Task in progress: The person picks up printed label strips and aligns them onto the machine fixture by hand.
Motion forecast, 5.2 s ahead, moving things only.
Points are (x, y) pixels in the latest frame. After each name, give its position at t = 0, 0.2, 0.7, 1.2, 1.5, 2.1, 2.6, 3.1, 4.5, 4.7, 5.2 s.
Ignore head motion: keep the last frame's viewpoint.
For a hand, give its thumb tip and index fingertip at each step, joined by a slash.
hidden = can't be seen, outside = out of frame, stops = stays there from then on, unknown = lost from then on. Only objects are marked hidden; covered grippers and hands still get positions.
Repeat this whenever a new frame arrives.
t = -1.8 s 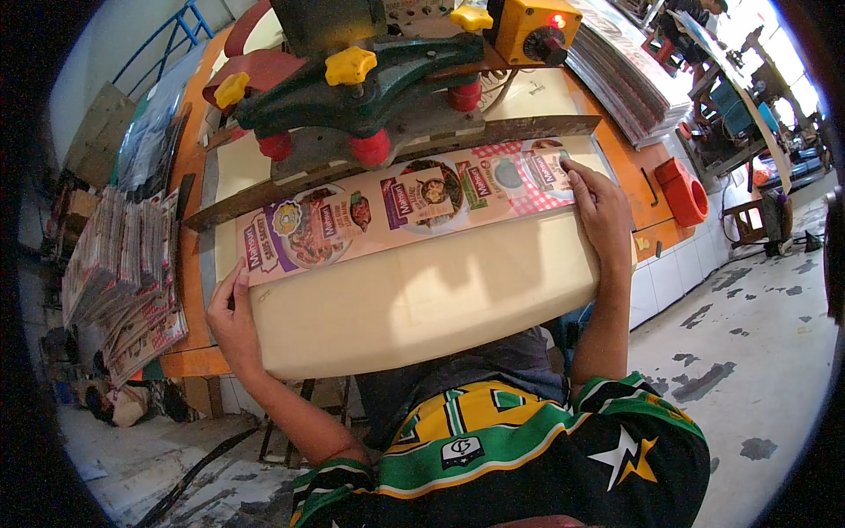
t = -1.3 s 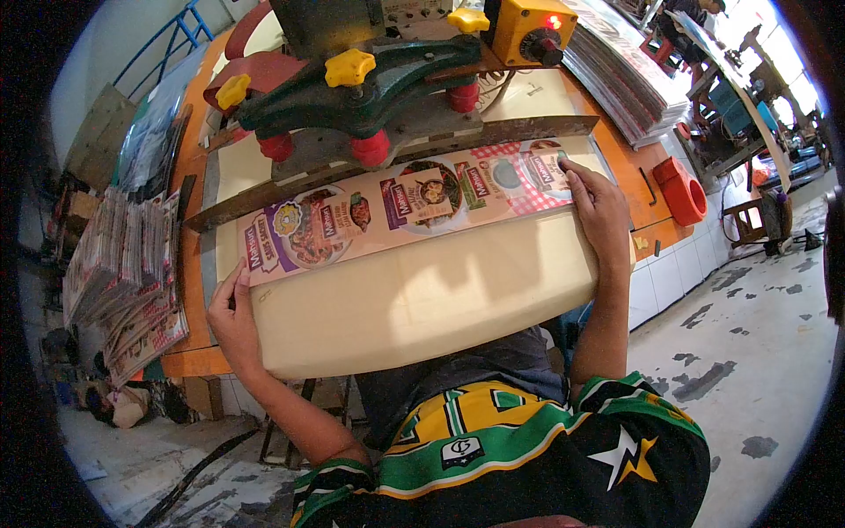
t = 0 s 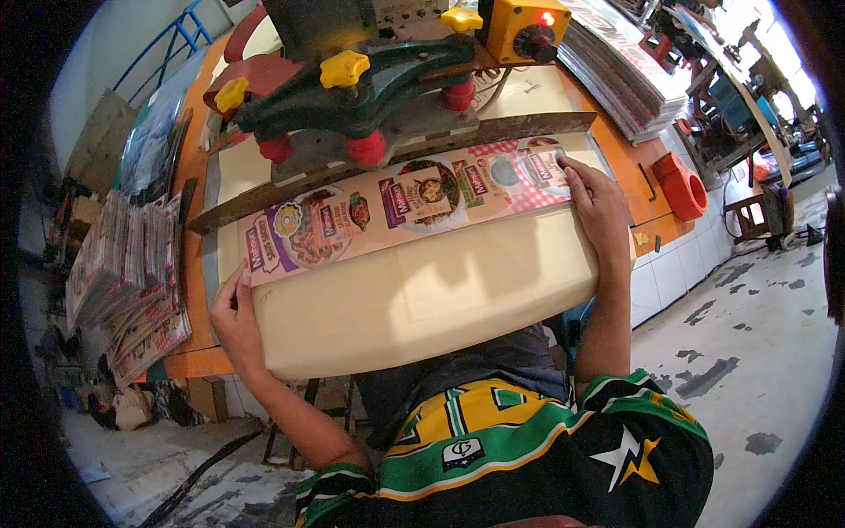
left hand: (245, 274)/(241, 263) (245, 272)/(241, 262) (245, 274)/(242, 263) (243, 274)/(238, 259) (243, 273)/(239, 257) (246, 270)/(241, 257) (246, 268)/(235, 245) (247, 237)/(244, 221) (245, 237)/(243, 221) (246, 235)/(243, 218) (241, 236)/(237, 221)
right hand: (572, 172)/(566, 159) (572, 171)/(566, 158) (572, 172)/(566, 159) (572, 171)/(566, 158) (573, 171)/(567, 159) (572, 171)/(568, 157) (570, 175)/(571, 154) (557, 160)/(558, 139) (564, 158)/(562, 139) stops

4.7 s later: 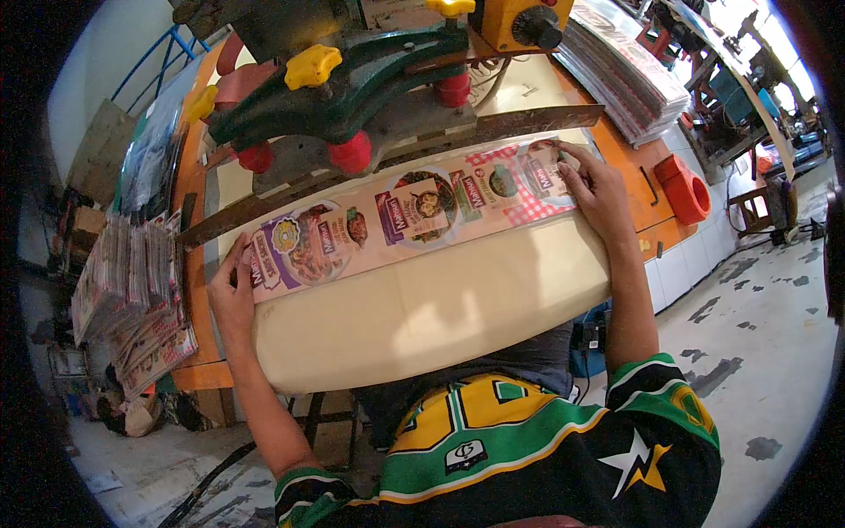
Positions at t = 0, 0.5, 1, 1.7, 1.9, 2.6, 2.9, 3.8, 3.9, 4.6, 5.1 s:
pink printed label strip in clear plastic: (408, 213) (407, 213) (407, 214) (407, 217) (415, 212) (425, 223) (425, 224) (420, 226) (415, 233) (415, 249) (412, 247)
left hand: (246, 253)/(243, 236) (241, 254)/(236, 238) (240, 258)/(237, 238) (242, 254)/(228, 234) (246, 261)/(227, 236) (230, 274)/(204, 253) (226, 274)/(199, 253) (207, 278)/(179, 260) (202, 284)/(177, 266) (187, 306)/(198, 279) (190, 298)/(206, 283)
right hand: (563, 168)/(563, 148) (565, 166)/(563, 144) (566, 164)/(566, 140) (567, 165)/(572, 132) (600, 153)/(591, 129) (627, 184)/(612, 162) (625, 184)/(610, 163) (606, 195)/(592, 176) (607, 191)/(594, 176) (642, 189)/(617, 192) (626, 173)/(625, 168)

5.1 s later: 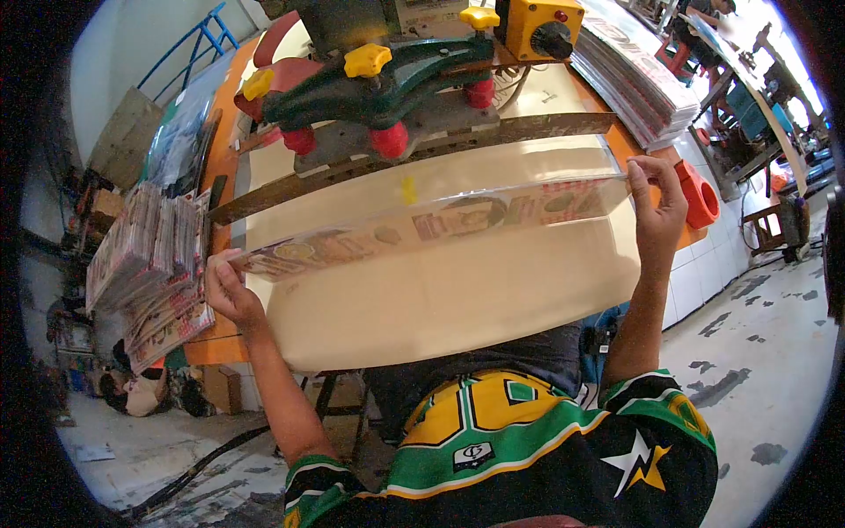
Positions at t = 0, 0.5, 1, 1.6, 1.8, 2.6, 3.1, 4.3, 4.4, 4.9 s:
pink printed label strip in clear plastic: (438, 222) (435, 224) (429, 224) (427, 230) (431, 231) (449, 213) (445, 223) (454, 222) (457, 220) (448, 223)
left hand: (217, 264)/(234, 253) (216, 265)/(234, 270) (216, 263)/(230, 257) (399, 281)/(376, 226) (345, 268)/(316, 225) (217, 249)/(210, 232) (217, 273)/(231, 269) (488, 206)/(478, 196) (497, 203)/(487, 195) (397, 229)/(388, 219)
right hand: (634, 168)/(634, 163) (569, 191)/(570, 178) (457, 208)/(453, 189) (456, 218)/(453, 191) (466, 219)/(462, 197) (627, 174)/(618, 158) (638, 163)/(628, 164) (635, 176)/(612, 176) (634, 177)/(610, 177) (622, 179)/(599, 177)

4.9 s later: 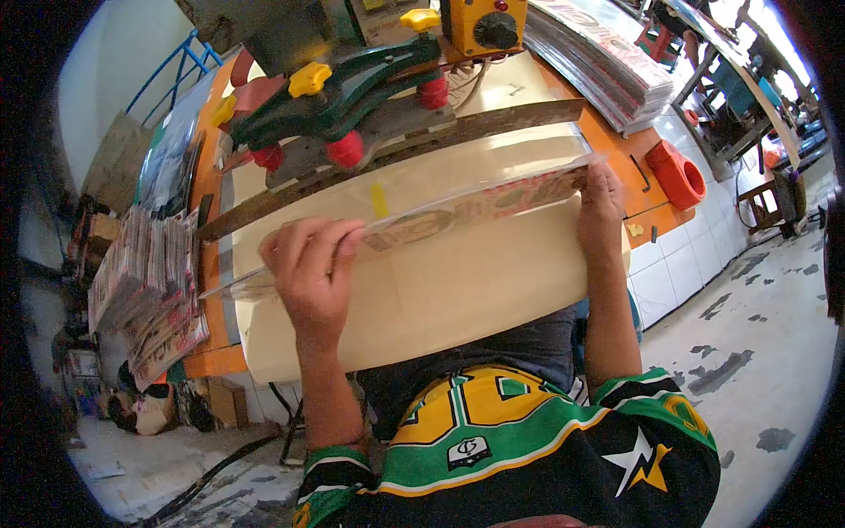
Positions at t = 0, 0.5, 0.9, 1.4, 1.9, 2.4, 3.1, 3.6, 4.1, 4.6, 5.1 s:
pink printed label strip in clear plastic: (409, 224) (380, 229) (374, 230) (378, 241) (390, 229) (392, 239) (397, 266) (403, 283) (394, 249) (386, 251) (363, 258)
left hand: (358, 234)/(348, 226) (189, 273)/(195, 272) (199, 288)/(205, 275) (193, 309)/(214, 305) (197, 297)/(211, 284) (201, 292)/(212, 286) (206, 287)/(223, 281) (204, 294)/(215, 285) (187, 321)/(201, 308) (184, 313)/(196, 306) (169, 280)/(156, 276)
right hand: (592, 164)/(569, 165) (591, 169)/(568, 159) (588, 161)/(565, 162) (598, 166)/(578, 158) (575, 166)/(565, 149) (565, 169)/(559, 156) (576, 162)/(553, 165) (585, 168)/(559, 159) (579, 176)/(568, 159) (558, 184)/(548, 164) (495, 221)/(480, 205)

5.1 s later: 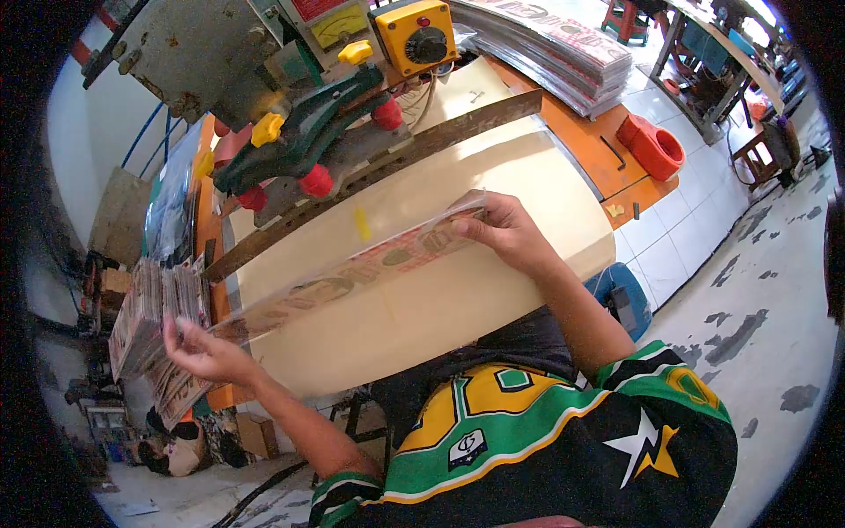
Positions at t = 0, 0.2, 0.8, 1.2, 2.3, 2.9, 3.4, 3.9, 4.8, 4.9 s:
pink printed label strip in clear plastic: (343, 279) (340, 280) (348, 280) (348, 279) (343, 278) (338, 272) (342, 299) (535, 261) (583, 201) (573, 200)
left hand: (181, 317)/(170, 316) (337, 259)/(319, 231) (483, 210)/(479, 202) (480, 209)/(485, 200) (475, 225)/(465, 210) (458, 208)/(463, 205) (252, 299)/(270, 286) (123, 393)/(123, 391) (178, 411)/(173, 383) (210, 417)/(205, 382)
right hand: (457, 226)/(444, 214) (455, 231)/(443, 219) (458, 235)/(452, 231) (460, 237)/(451, 229) (453, 243)/(444, 237) (450, 246)/(438, 235) (453, 282)/(429, 271) (705, 175)/(696, 161) (709, 153)/(699, 140) (698, 156)/(690, 140)

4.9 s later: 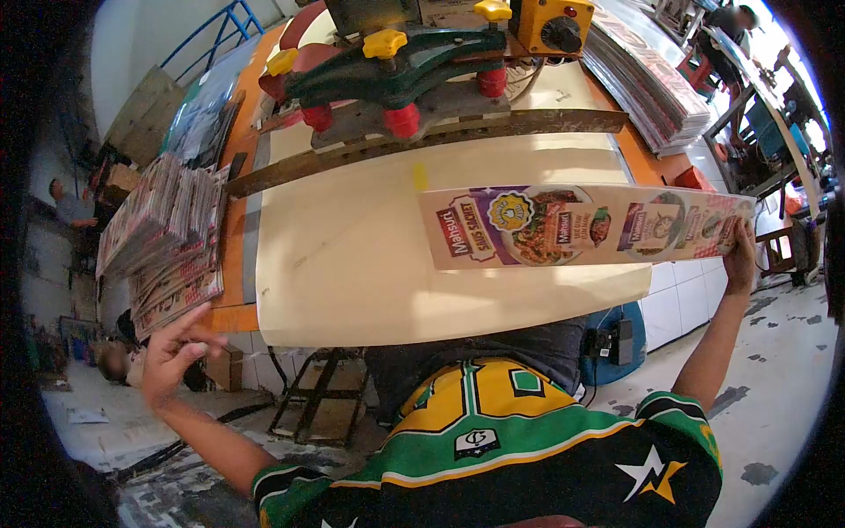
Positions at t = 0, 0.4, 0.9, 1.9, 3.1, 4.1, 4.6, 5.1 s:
pink printed label strip in clear plastic: (615, 224) (599, 220) (523, 221) (428, 234) (355, 222) (121, 209) (131, 211) (133, 211)
left hand: (198, 345)/(201, 303) (317, 258)/(318, 232) (304, 225)/(303, 220) (232, 254)/(240, 245) (260, 326)/(263, 283) (101, 228)/(106, 229) (115, 229)/(125, 240) (118, 233)/(128, 249)
right hand: (738, 227)/(735, 210) (732, 219)/(724, 202) (696, 215)/(685, 199) (628, 214)/(603, 199) (569, 214)/(547, 193) (458, 283)/(443, 283) (456, 282)/(443, 288) unknown

